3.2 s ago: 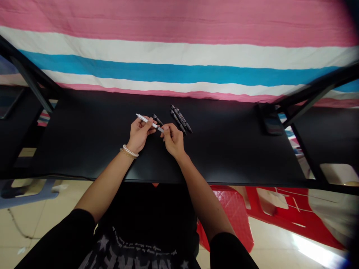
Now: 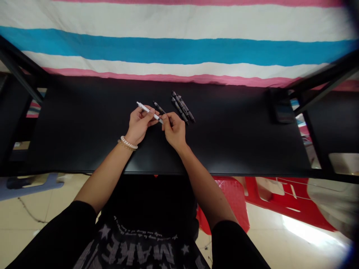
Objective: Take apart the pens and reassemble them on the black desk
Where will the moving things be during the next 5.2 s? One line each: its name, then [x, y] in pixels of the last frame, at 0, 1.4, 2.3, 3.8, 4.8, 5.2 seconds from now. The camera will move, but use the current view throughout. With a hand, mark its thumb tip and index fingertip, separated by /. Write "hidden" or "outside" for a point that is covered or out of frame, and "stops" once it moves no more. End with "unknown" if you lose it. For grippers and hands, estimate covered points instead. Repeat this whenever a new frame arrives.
white pen: [150, 112] [147, 110] [148, 111] [138, 119] [143, 114] [142, 114]
left hand: [157, 108]/[152, 110] [151, 104]/[148, 107] [151, 104]/[147, 107] [118, 96]/[129, 118] [138, 96]/[143, 111] [140, 99]/[143, 112]
right hand: [163, 114]/[160, 119] [160, 116]/[159, 116] [158, 118]/[157, 121] [158, 120]/[158, 126] [166, 119]/[169, 113] [168, 120]/[172, 112]

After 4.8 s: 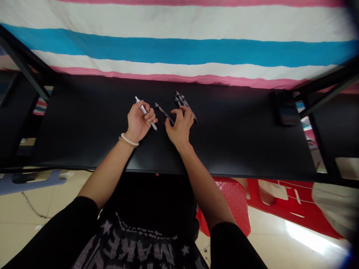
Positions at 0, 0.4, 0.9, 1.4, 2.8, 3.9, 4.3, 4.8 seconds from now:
bunch of black pens: [184, 107] [183, 108] [184, 107] [184, 107] [170, 108] [154, 106] [154, 109] [155, 114]
left hand: [141, 95]/[147, 110] [144, 98]/[146, 110] [145, 99]/[146, 111] [145, 99]/[146, 111] [152, 103]/[148, 112] [160, 105]/[154, 108] [160, 106]/[155, 111] [158, 109]/[153, 114]
right hand: [169, 119]/[171, 113] [170, 119]/[175, 112] [172, 118]/[176, 112] [171, 119]/[178, 111] [171, 119]/[172, 107] [156, 122]/[156, 106] [153, 122]/[156, 105] [159, 118]/[155, 106]

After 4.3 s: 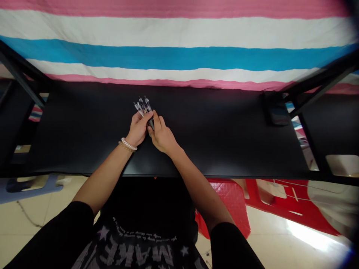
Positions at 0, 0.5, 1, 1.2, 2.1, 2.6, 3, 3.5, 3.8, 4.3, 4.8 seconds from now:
white pen: [142, 115] [141, 119] [141, 117] [140, 117] [139, 115] [143, 117] [144, 118] [142, 121] [145, 122] [144, 124] [142, 118]
bunch of black pens: [148, 114] [148, 119] [148, 117] [147, 117] [142, 115] [144, 115] [144, 117] [143, 119] [145, 120] [147, 118] [148, 118]
left hand: [154, 110]/[150, 116] [152, 113]/[148, 119] [148, 120]/[146, 116] [147, 119]/[146, 114] [146, 111]/[146, 110] [151, 110]/[154, 111] [153, 112]/[157, 114] [152, 115]/[158, 113] [157, 119]/[157, 120] [158, 117]/[160, 115] [157, 117]/[161, 112]
right hand: [148, 126]/[151, 109] [154, 122]/[150, 110] [148, 121]/[148, 110] [149, 122]/[147, 110] [140, 130]/[142, 109] [147, 130]/[145, 111] [144, 129]/[147, 115] [145, 129]/[146, 118] [147, 127]/[147, 125] [149, 127]/[153, 119] [152, 123]/[152, 118]

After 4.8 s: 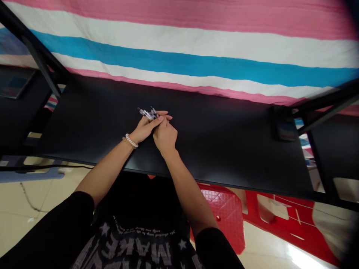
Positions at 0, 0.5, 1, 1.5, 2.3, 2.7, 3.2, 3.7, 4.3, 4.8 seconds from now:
white pen: [149, 117] [150, 118] [155, 124] [160, 129] hidden hidden [150, 121] [152, 123] [145, 120] [152, 113]
bunch of black pens: [155, 117] [153, 114] [156, 113] [165, 122] [164, 123] [162, 119] [156, 121] [157, 123] stops
left hand: [164, 117]/[168, 114] [160, 111]/[155, 107] [162, 112]/[162, 100] [169, 118]/[169, 107] [168, 118]/[173, 108] [166, 111]/[171, 108] [147, 102]/[154, 100] [152, 117]/[152, 111] [146, 113]/[146, 104] [154, 111]/[154, 106]
right hand: [158, 123]/[159, 118] [154, 129]/[157, 112] [153, 130]/[161, 111] [153, 134]/[167, 120] [153, 133]/[158, 121] [150, 127]/[157, 114] [152, 127]/[161, 110] [161, 121]/[161, 117] [164, 119]/[163, 117] [160, 120]/[159, 118]

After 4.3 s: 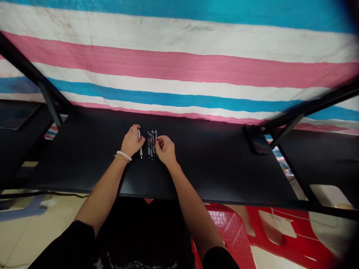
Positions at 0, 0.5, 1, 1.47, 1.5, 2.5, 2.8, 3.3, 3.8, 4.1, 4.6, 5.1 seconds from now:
white pen: [140, 143] [147, 137] [141, 139] [147, 131] [147, 131] [147, 131] [149, 132] [148, 131] [148, 132] [144, 129] [142, 128] [150, 133]
left hand: [141, 137]/[141, 129] [148, 135]/[148, 130] [144, 137]/[147, 135] [150, 132]/[139, 123] [150, 131]/[138, 122] [148, 129]/[144, 127] [149, 129]/[145, 127] [148, 128]/[145, 127] [148, 129]/[145, 127] [145, 127]/[142, 126] [140, 125]/[139, 126] [150, 130]/[146, 128]
right hand: [158, 142]/[156, 140] [154, 142]/[153, 141] [156, 141]/[155, 140] [156, 138]/[153, 136] [157, 137]/[153, 136] [160, 135]/[156, 137] [158, 139]/[158, 135] [160, 136]/[158, 135] [158, 137]/[157, 132] [161, 136]/[160, 134] [162, 135]/[161, 134] [156, 138]/[157, 138]

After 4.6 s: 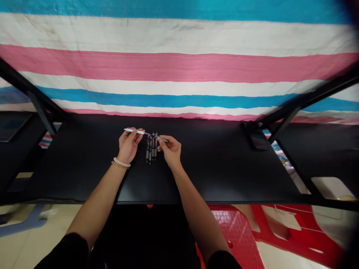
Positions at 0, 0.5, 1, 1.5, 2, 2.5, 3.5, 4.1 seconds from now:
white pen: [139, 132] [146, 137] [145, 135] [144, 135] [144, 137] [143, 136] [137, 142] [143, 137]
left hand: [136, 129]/[134, 130] [146, 134]/[143, 132] [142, 132]/[139, 130] [143, 132]/[140, 131] [143, 133]/[141, 131] [140, 131]/[140, 131] [124, 129]/[125, 141] [120, 125]/[135, 133]
right hand: [159, 138]/[158, 137] [153, 141]/[154, 142] [154, 142]/[154, 142] [153, 142]/[153, 142] [155, 141]/[156, 154] [155, 141]/[157, 153] [147, 147]/[152, 153] [155, 143]/[152, 143]

